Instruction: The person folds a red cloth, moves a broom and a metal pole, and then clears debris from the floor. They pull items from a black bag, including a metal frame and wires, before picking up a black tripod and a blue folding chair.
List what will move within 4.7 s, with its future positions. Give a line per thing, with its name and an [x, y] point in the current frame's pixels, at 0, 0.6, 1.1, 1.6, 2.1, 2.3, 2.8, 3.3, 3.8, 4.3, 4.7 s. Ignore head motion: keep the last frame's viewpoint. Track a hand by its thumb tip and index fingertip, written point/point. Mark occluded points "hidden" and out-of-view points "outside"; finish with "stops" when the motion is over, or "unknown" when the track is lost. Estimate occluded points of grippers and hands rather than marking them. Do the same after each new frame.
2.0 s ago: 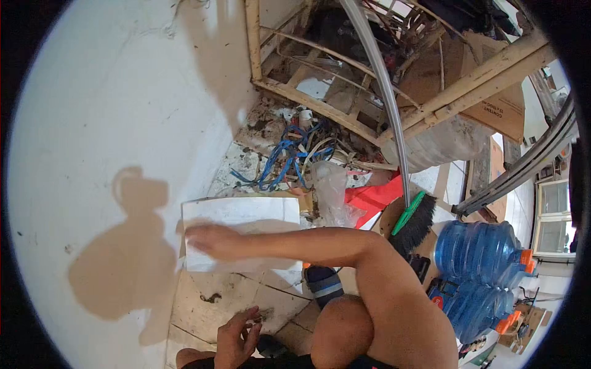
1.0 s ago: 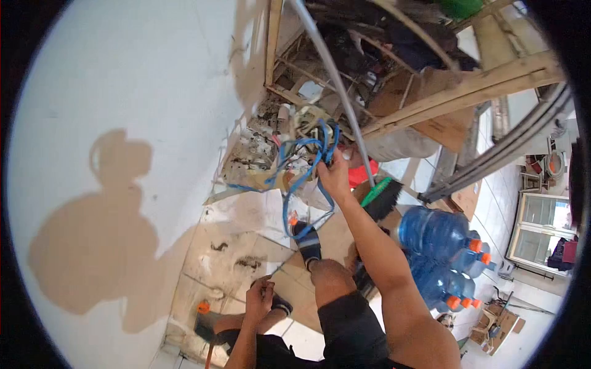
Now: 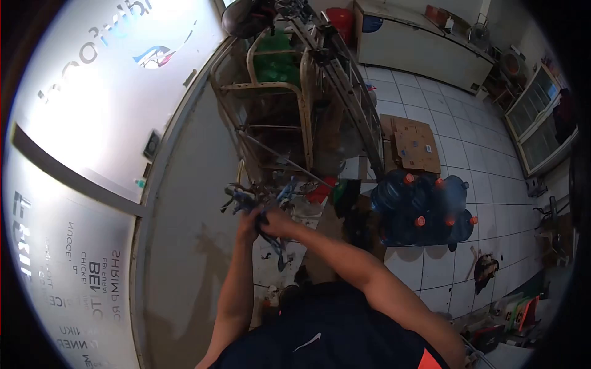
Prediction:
tangled bundle of blue and white cables: [259, 203] [282, 190] [297, 197] [295, 198] [302, 202] [290, 203] [274, 202] [272, 217] [278, 192] [240, 181] [297, 188]
left hand: [261, 207]/[261, 201] [283, 182]/[284, 183] [310, 213]/[308, 206] [297, 206]/[294, 201] [306, 221]/[301, 215] [288, 221]/[284, 214] [271, 217]/[279, 206] [262, 233]/[275, 223] [292, 195]/[291, 191] [251, 173]/[248, 173] [302, 185]/[301, 185]
right hand: [262, 224]/[259, 212] [318, 200]/[319, 195] [306, 200]/[303, 200] [319, 211]/[317, 207] [311, 201]/[312, 197] [323, 205]/[321, 189] [291, 197]/[287, 183] [289, 197]/[273, 169] [293, 213]/[290, 206] [290, 255]/[293, 240] [320, 190]/[315, 183]

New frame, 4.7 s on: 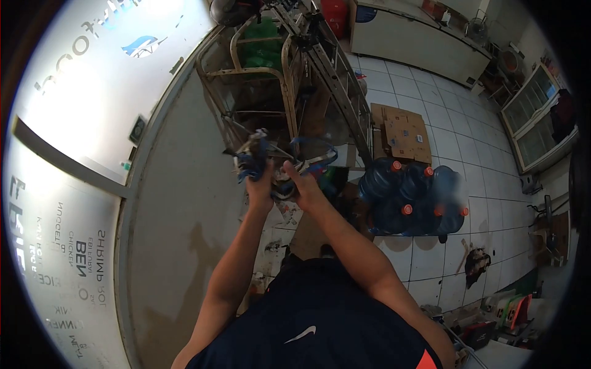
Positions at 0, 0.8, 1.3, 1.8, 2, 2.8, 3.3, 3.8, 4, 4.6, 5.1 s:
tangled bundle of blue and white cables: [265, 164] [330, 204] [329, 213] [355, 212] [380, 234] [371, 270] [356, 272] [398, 290] [402, 289] [397, 282] [389, 268]
left hand: [272, 163]/[272, 163] [291, 211]/[293, 209] [298, 212]/[302, 201] [276, 235]/[278, 226] [241, 261]/[241, 259] [266, 221]/[268, 212] [353, 299]/[381, 282] [390, 296]/[394, 287] [396, 294]/[401, 284] [395, 296]/[391, 283] [397, 271]/[389, 269]
right hand: [287, 166]/[285, 160] [324, 208]/[324, 201] [328, 208]/[322, 209] [345, 208]/[348, 207] [364, 242]/[369, 238] [365, 281]/[370, 282] [361, 290]/[362, 288] [403, 298]/[404, 293] [408, 299]/[409, 293] [395, 295]/[400, 280] [385, 275]/[391, 268]

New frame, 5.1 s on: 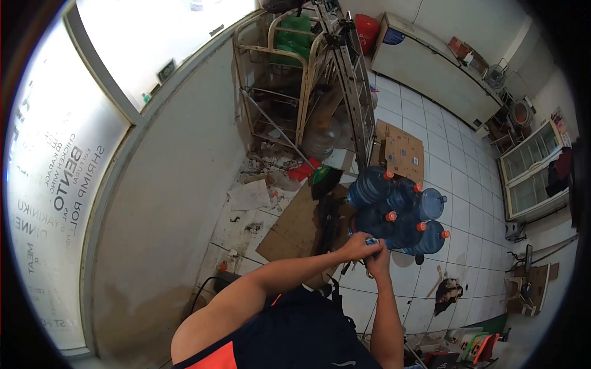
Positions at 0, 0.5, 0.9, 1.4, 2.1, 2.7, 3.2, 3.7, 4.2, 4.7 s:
tangled bundle of blue and white cables: [371, 244] [376, 273] [396, 303] [434, 343] [449, 358] [487, 350] [501, 344] [508, 326] [524, 277] [521, 288]
left hand: [380, 246]/[371, 247] [384, 282]/[376, 277] [386, 310]/[401, 298] [439, 293]/[438, 286] [429, 269]/[429, 269] [489, 280]/[488, 280] [495, 295]/[493, 297] [490, 318]/[488, 320] [483, 296]/[483, 297] [517, 208]/[515, 208]
right hand: [367, 250]/[373, 245] [372, 284]/[382, 275] [393, 312]/[400, 306] [427, 346]/[426, 347] [451, 353]/[445, 357] [490, 344]/[488, 345] [502, 340]/[501, 341] [508, 322]/[507, 323] [524, 275]/[523, 276] [523, 285]/[522, 287]

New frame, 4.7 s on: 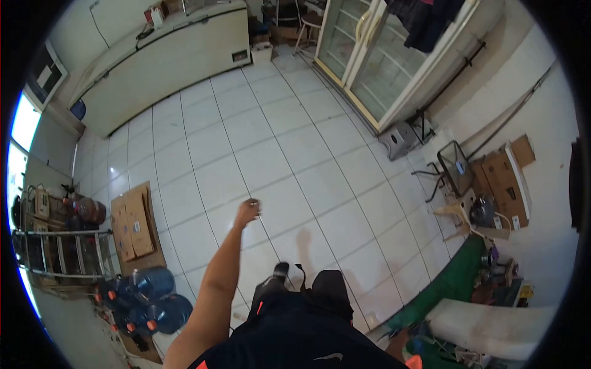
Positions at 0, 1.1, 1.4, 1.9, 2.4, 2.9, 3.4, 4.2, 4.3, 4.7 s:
tangled bundle of blue and white cables: [397, 332] [346, 71] [355, 85] [308, 8] [293, 1] [265, 3] [270, 15] [258, 38] stops
left hand: [257, 205]/[258, 203] [242, 84]/[242, 87] [263, 32]/[263, 34] [249, 42]/[249, 45] [256, 32]/[255, 34] outside/[271, 5] [274, 16]/[274, 19] [257, 38]/[256, 39] stops
right hand: [405, 324]/[405, 326] [342, 77]/[347, 78] [346, 90]/[348, 92] [305, 12]/[308, 13] [291, 4]/[294, 5] [272, 5]/[271, 5] [274, 13]/[273, 15] [262, 39]/[260, 41] stops

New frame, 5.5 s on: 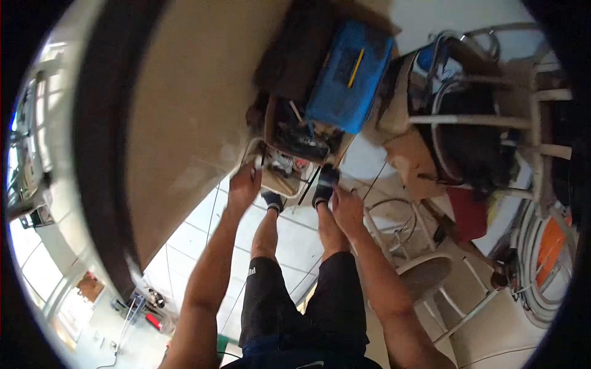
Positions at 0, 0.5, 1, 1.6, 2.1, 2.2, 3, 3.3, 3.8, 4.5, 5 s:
left hand: [258, 171]/[257, 162] [190, 305]/[190, 302] [157, 350]/[163, 348] [188, 346]/[189, 345] [177, 337]/[178, 337] [163, 333]/[164, 333] [143, 327]/[143, 327] [133, 321]/[134, 321] [112, 309]/[113, 309] [98, 290]/[99, 290] [71, 264]/[71, 263]
right hand: [334, 197]/[335, 185] [259, 292]/[263, 284] [145, 344]/[146, 342] [126, 323]/[126, 319] [114, 291]/[114, 287] [115, 285]/[115, 283] [95, 297]/[96, 295] [100, 286]/[100, 285] [96, 282]/[97, 280] [83, 269]/[84, 268] [74, 254]/[75, 254]

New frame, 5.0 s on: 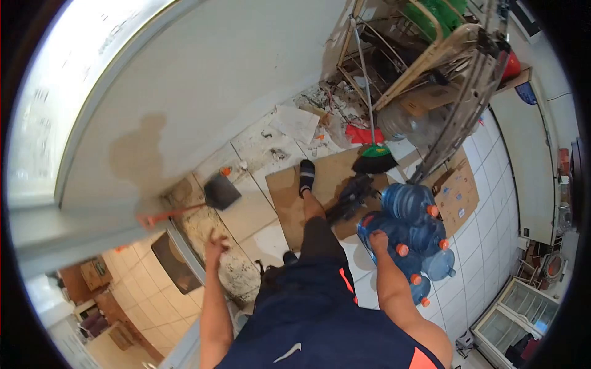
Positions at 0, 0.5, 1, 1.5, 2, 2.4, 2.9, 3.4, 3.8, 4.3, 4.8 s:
green and black broom with metal handle: [374, 152] [374, 152] [374, 152] [374, 152] [374, 152] [374, 152] [374, 152] [379, 125] [365, 100] stops
grey metal brackets: hidden hidden [327, 103] [313, 99] [288, 112] [278, 106] [264, 117] [278, 112] [275, 119] [274, 132] [272, 132]
left hand: [221, 238]/[214, 230] [282, 173]/[280, 170] [297, 159]/[298, 157] [293, 168]/[294, 167] [287, 117]/[283, 113] [273, 116]/[274, 106] [261, 126]/[257, 118] [277, 120]/[271, 114] [274, 125]/[267, 119] [272, 137]/[266, 132] [270, 137]/[266, 131]
right hand: [373, 233]/[373, 233] [327, 119]/[329, 120] [323, 109]/[324, 108] [316, 106]/[316, 105] [288, 122]/[290, 120] [303, 124]/[305, 126] [353, 85]/[360, 84] [347, 66]/[350, 64] [366, 45]/[373, 54] [383, 34]/[388, 44] [385, 35]/[382, 42]

